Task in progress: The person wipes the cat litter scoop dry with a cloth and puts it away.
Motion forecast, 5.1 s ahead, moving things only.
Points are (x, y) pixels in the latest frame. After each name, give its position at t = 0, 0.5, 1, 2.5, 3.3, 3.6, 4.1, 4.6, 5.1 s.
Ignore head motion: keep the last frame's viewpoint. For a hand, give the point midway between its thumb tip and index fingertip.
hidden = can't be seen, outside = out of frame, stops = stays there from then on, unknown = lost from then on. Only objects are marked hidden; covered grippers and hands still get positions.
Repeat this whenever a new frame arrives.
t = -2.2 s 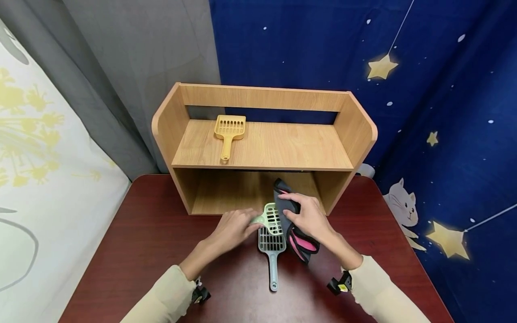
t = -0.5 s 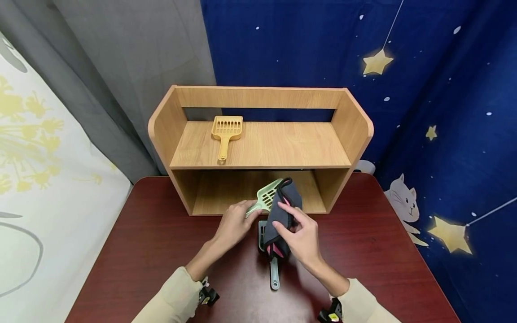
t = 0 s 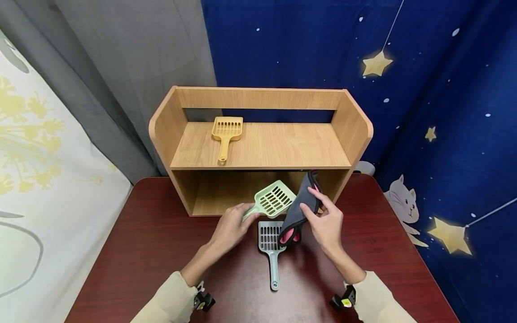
light green litter scoop: (267, 204) (266, 200) (265, 204) (244, 192) (245, 187) stops
dark gray and pink cloth: (301, 208) (279, 221) (298, 208) (311, 214) (311, 214) (310, 214) (310, 213) (317, 209) (324, 209)
left hand: (253, 210) (256, 208) (251, 211) (235, 200) (240, 196) (243, 199) (244, 199) (247, 202) (258, 232)
right hand: (299, 198) (272, 217) (298, 198) (314, 205) (312, 205) (312, 205) (312, 204) (318, 200) (325, 202)

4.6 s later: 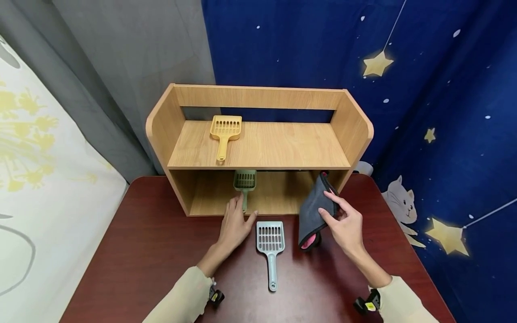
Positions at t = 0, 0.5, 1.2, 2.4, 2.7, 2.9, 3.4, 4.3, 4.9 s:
pale blue litter scoop: (271, 248) (271, 248) (271, 247) (267, 240) (268, 240) (267, 239) (269, 235) (282, 238) (273, 235)
dark gray and pink cloth: (317, 210) (323, 210) (324, 211) (326, 214) (327, 211) (328, 212) (319, 211) (279, 209) (298, 211)
left hand: (246, 203) (257, 233) (264, 246) (253, 246) (253, 245) (253, 243) (254, 238) (267, 239) (259, 235)
right hand: (318, 200) (324, 202) (325, 205) (329, 205) (329, 205) (330, 205) (320, 204) (279, 207) (296, 205)

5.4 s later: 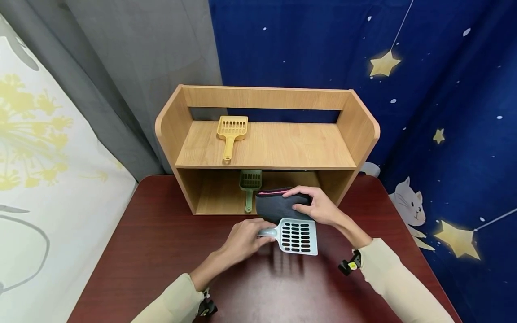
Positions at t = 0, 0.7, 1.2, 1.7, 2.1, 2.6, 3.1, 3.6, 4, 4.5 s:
pale blue litter scoop: (287, 235) (278, 226) (278, 217) (283, 211) (279, 213) (286, 210) (280, 213) (276, 217) (274, 221) (274, 226)
dark gray and pink cloth: (283, 205) (316, 211) (310, 213) (282, 233) (311, 211) (285, 231) (313, 209) (318, 208) (317, 209) (296, 220)
left hand: (271, 235) (262, 229) (261, 222) (267, 218) (263, 220) (270, 218) (264, 220) (258, 223) (258, 225) (265, 226)
right hand: (284, 203) (315, 197) (314, 199) (295, 215) (314, 197) (296, 210) (315, 196) (324, 194) (316, 199) (274, 212)

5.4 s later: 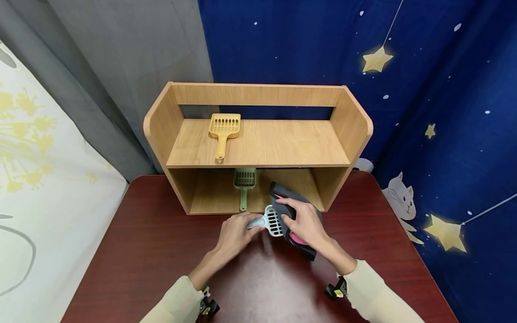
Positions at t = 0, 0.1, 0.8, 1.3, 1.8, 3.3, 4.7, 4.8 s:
pale blue litter scoop: (271, 222) (269, 222) (270, 220) (265, 219) (260, 209) (265, 204) (270, 205) (270, 204)
dark gray and pink cloth: (296, 219) (292, 219) (296, 220) (302, 218) (306, 217) (294, 213) (313, 211) (315, 211)
left hand: (258, 223) (260, 223) (255, 222) (250, 221) (242, 214) (251, 210) (255, 212) (256, 212)
right hand: (275, 208) (270, 209) (287, 203) (298, 199) (306, 203) (291, 207) (314, 200) (317, 201)

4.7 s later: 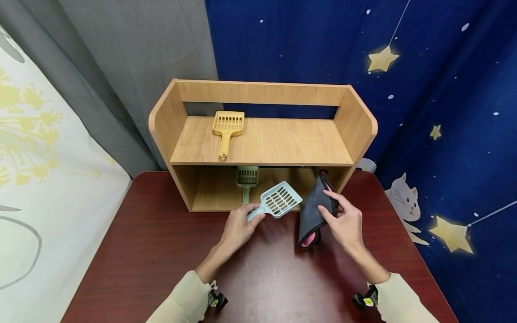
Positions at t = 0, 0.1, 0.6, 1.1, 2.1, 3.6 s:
pale blue litter scoop: (273, 204) (273, 203) (275, 196) (274, 191) (272, 185) (272, 182)
dark gray and pink cloth: (316, 210) (318, 210) (330, 216) (347, 219) (352, 224) (322, 235)
left hand: (258, 211) (258, 211) (262, 206) (264, 201) (269, 198) (272, 192)
right hand: (317, 200) (320, 200) (333, 207) (352, 213) (350, 222) (295, 250)

